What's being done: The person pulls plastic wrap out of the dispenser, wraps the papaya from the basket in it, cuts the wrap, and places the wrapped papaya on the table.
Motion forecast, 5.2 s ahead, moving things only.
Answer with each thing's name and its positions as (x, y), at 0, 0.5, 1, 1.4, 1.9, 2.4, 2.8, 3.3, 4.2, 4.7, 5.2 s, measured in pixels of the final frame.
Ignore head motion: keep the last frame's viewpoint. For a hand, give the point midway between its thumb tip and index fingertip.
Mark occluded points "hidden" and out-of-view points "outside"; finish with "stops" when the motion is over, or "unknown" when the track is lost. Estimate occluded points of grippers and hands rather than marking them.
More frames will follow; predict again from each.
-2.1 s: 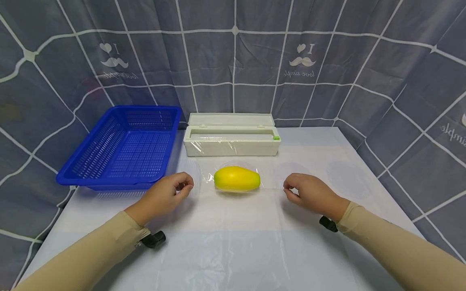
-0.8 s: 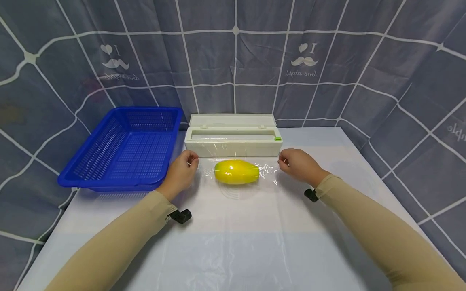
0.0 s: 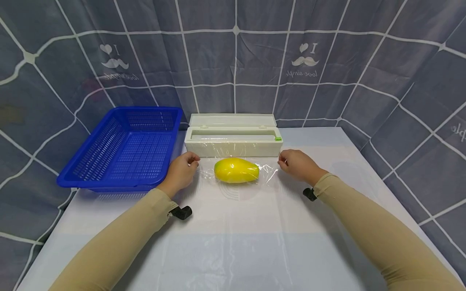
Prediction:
yellow papaya: (237, 171) (236, 171) (236, 172) (236, 172) (235, 171) (235, 171) (234, 169) (234, 168) (235, 159) stops
clear plastic wrap sheet: (237, 163) (235, 164) (235, 164) (235, 165) (235, 165) (235, 164) (234, 163) (234, 162) (235, 156) stops
left hand: (195, 161) (194, 163) (197, 161) (227, 174) (222, 171) (221, 169) (219, 168) (217, 167) (217, 159) (216, 155) (217, 152)
right hand: (278, 163) (248, 172) (248, 173) (248, 174) (246, 174) (248, 171) (248, 171) (248, 169) (250, 158) (241, 159) (240, 157)

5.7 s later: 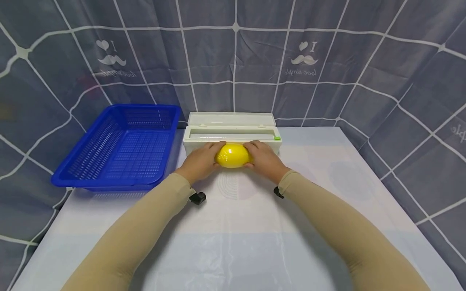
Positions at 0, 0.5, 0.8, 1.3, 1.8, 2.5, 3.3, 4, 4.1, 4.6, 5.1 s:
clear plastic wrap sheet: (233, 152) (234, 152) (233, 152) (234, 154) (236, 155) (237, 157) (236, 156) (237, 156) (237, 156) (237, 157) (238, 162)
left hand: (222, 154) (219, 153) (218, 156) (218, 157) (219, 157) (220, 159) (219, 157) (217, 157) (217, 157) (216, 154) (210, 151)
right hand: (241, 156) (244, 156) (244, 156) (245, 157) (245, 157) (247, 159) (247, 158) (249, 158) (249, 158) (250, 158) (253, 156)

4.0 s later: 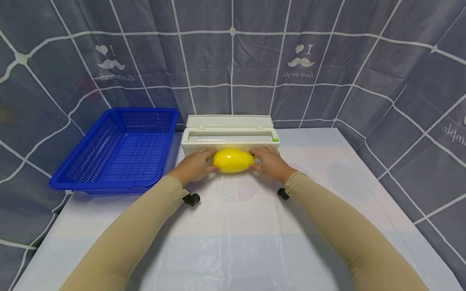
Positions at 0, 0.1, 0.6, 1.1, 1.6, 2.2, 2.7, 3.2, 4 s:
left hand: (215, 159) (215, 159) (215, 156) (209, 153) (208, 155) (205, 146) (217, 143) (238, 138) (272, 141)
right hand: (247, 160) (247, 160) (248, 160) (251, 157) (253, 157) (264, 145) (270, 139) stops

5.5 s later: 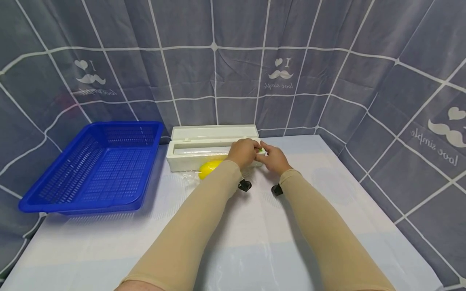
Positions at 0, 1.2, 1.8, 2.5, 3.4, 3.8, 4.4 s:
green sliding cutter: (260, 150) (255, 150) (253, 150) (247, 150) (233, 151) (225, 150) (217, 150)
left hand: (258, 149) (252, 150) (250, 150) (246, 150) (231, 151) (223, 151) (214, 151)

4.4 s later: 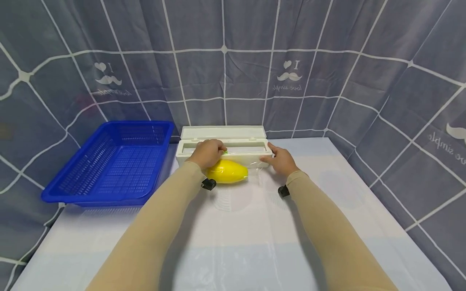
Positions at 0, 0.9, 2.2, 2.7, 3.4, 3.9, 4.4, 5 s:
green sliding cutter: (224, 150) (191, 152) (181, 152) hidden hidden hidden hidden hidden
left hand: (222, 151) (187, 150) (175, 151) (186, 153) stops

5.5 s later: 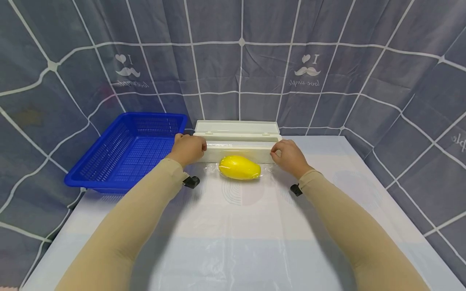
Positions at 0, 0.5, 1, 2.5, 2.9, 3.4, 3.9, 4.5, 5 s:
yellow papaya: (240, 167) (239, 169) (239, 174) (239, 186) (239, 185) (240, 182) (239, 180) stops
clear plastic wrap sheet: (240, 162) (239, 165) (238, 172) (237, 186) (239, 185) (242, 182) (239, 180) stops
left hand: (200, 150) (199, 155) (195, 163) (195, 197) (221, 183) (227, 179) (230, 177) stops
right hand: (270, 154) (270, 159) (271, 167) (271, 195) (269, 196) (269, 187) (245, 172) (244, 176) (245, 177)

